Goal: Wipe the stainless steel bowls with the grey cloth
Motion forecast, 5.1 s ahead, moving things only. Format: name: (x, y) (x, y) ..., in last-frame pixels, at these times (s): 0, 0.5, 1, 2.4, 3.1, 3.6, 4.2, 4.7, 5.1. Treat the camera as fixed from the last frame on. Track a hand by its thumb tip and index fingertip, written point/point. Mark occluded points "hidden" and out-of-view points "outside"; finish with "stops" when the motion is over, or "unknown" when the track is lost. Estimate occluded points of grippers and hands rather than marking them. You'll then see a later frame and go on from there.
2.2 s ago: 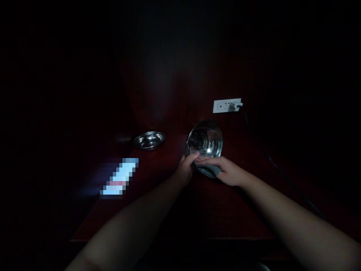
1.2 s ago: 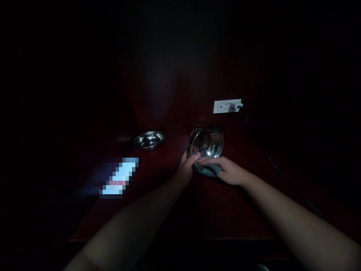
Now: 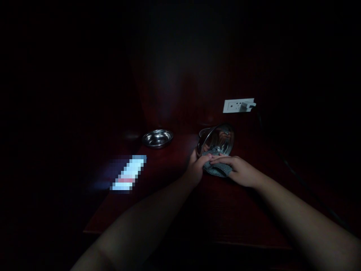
deep stainless steel bowl: (217, 146) (216, 145) (215, 145) (210, 139) (211, 141) (213, 142) (222, 149) (223, 148) (217, 145)
grey cloth: (217, 166) (217, 162) (217, 162) (212, 159) (211, 160) (218, 149) (223, 148) (217, 158) (215, 163)
left hand: (210, 155)/(210, 147) (209, 158)/(208, 147) (209, 157)/(208, 149) (208, 154)/(205, 147) (204, 152)/(204, 146) (209, 154)/(206, 145) (215, 156)/(212, 144) (207, 151)/(212, 145) (202, 148)/(205, 143)
right hand: (222, 170)/(209, 165) (226, 170)/(210, 163) (227, 170)/(210, 164) (220, 169)/(205, 157) (223, 170)/(204, 158) (227, 164)/(213, 148) (229, 160)/(217, 142) (216, 167)/(205, 154) (216, 170)/(205, 161)

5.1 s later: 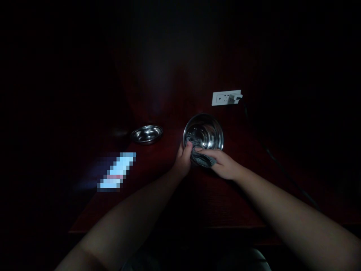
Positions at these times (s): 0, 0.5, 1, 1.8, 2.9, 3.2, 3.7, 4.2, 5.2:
deep stainless steel bowl: (204, 137) (198, 135) (196, 133) (195, 131) (197, 129) (196, 129) (196, 131) (196, 129) (196, 132)
grey cloth: (201, 155) (205, 155) (204, 154) (203, 145) (204, 148) (202, 149) stops
left hand: (188, 141)/(192, 137) (191, 142)/(192, 138) (191, 142)/(188, 135) (195, 142)/(190, 135) (199, 147)/(193, 137) (197, 146)/(193, 136) (192, 143)/(188, 134) (191, 141)/(191, 136) (189, 141)/(193, 138)
right hand: (203, 161)/(192, 154) (214, 162)/(198, 156) (211, 165)/(195, 154) (204, 159)/(195, 150) (204, 161)/(195, 148) (202, 160)/(192, 148) (201, 157)/(190, 149) (202, 157)/(191, 145) (206, 155)/(194, 148)

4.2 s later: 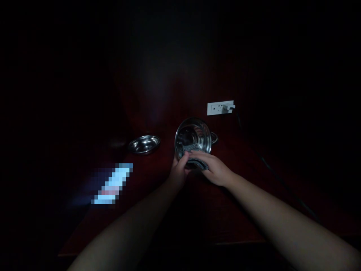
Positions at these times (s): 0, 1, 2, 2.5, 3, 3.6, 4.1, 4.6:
left hand: (188, 153)/(188, 147) (186, 153)/(190, 149) (184, 152)/(191, 150) (192, 156)/(187, 148) (191, 158)/(187, 148) (193, 162)/(187, 148) (190, 162)/(186, 149) (193, 157)/(188, 149)

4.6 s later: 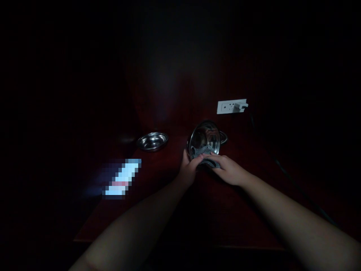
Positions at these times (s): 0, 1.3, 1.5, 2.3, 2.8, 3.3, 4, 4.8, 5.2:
grey cloth: (205, 158) (207, 151) (207, 148) (207, 162) (205, 157) (206, 161) (205, 161) (206, 161) (204, 156)
left hand: (202, 156)/(196, 147) (205, 160)/(197, 147) (210, 164)/(201, 147) (200, 154)/(194, 147) (200, 159)/(193, 147) (199, 157)/(194, 147) (199, 155)/(194, 147) stops
right hand: (209, 166)/(198, 158) (212, 164)/(201, 154) (213, 162)/(203, 149) (206, 168)/(196, 166) (209, 168)/(198, 158) (206, 168)/(197, 165) (204, 170)/(195, 167) (206, 169)/(196, 165) (207, 167)/(196, 153)

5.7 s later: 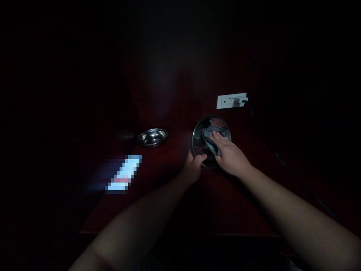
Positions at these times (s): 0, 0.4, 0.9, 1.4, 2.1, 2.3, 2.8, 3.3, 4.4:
deep stainless steel bowl: (212, 141) (204, 137) (204, 134) (204, 132) (205, 135) stops
grey cloth: (212, 141) (207, 153) (204, 156) (207, 153) (209, 157) (208, 154) (209, 149) (208, 149) (207, 156)
left hand: (206, 155)/(203, 144) (201, 151)/(196, 142) (202, 147)/(203, 143) (205, 150)/(201, 140) (199, 147)/(199, 141) (200, 148)/(198, 141) (198, 146)/(199, 138) (199, 147)/(199, 139) (203, 149)/(199, 138)
right hand: (216, 154)/(209, 136) (215, 160)/(204, 150) (206, 165)/(195, 155) (210, 163)/(199, 152) (208, 163)/(198, 158) (212, 161)/(199, 151) (215, 160)/(202, 148) (212, 160)/(200, 149) (208, 165)/(199, 156)

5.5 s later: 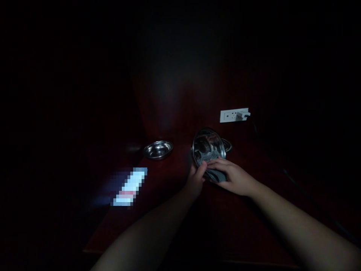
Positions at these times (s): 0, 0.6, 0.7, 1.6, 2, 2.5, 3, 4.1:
deep stainless steel bowl: (209, 149) (212, 152) stops
left hand: (204, 162)/(205, 154) (203, 162)/(205, 154) (204, 162)/(205, 154) (210, 166)/(208, 156) (216, 171)/(213, 157) (216, 172)/(211, 158) (213, 168)/(206, 157) (214, 169)/(205, 159)
right hand: (214, 182)/(206, 170) (217, 180)/(207, 173) (217, 179)/(207, 173) (217, 172)/(208, 166) (215, 176)/(208, 173) (217, 173)/(212, 172) (217, 176)/(210, 175) (217, 175)/(213, 177)

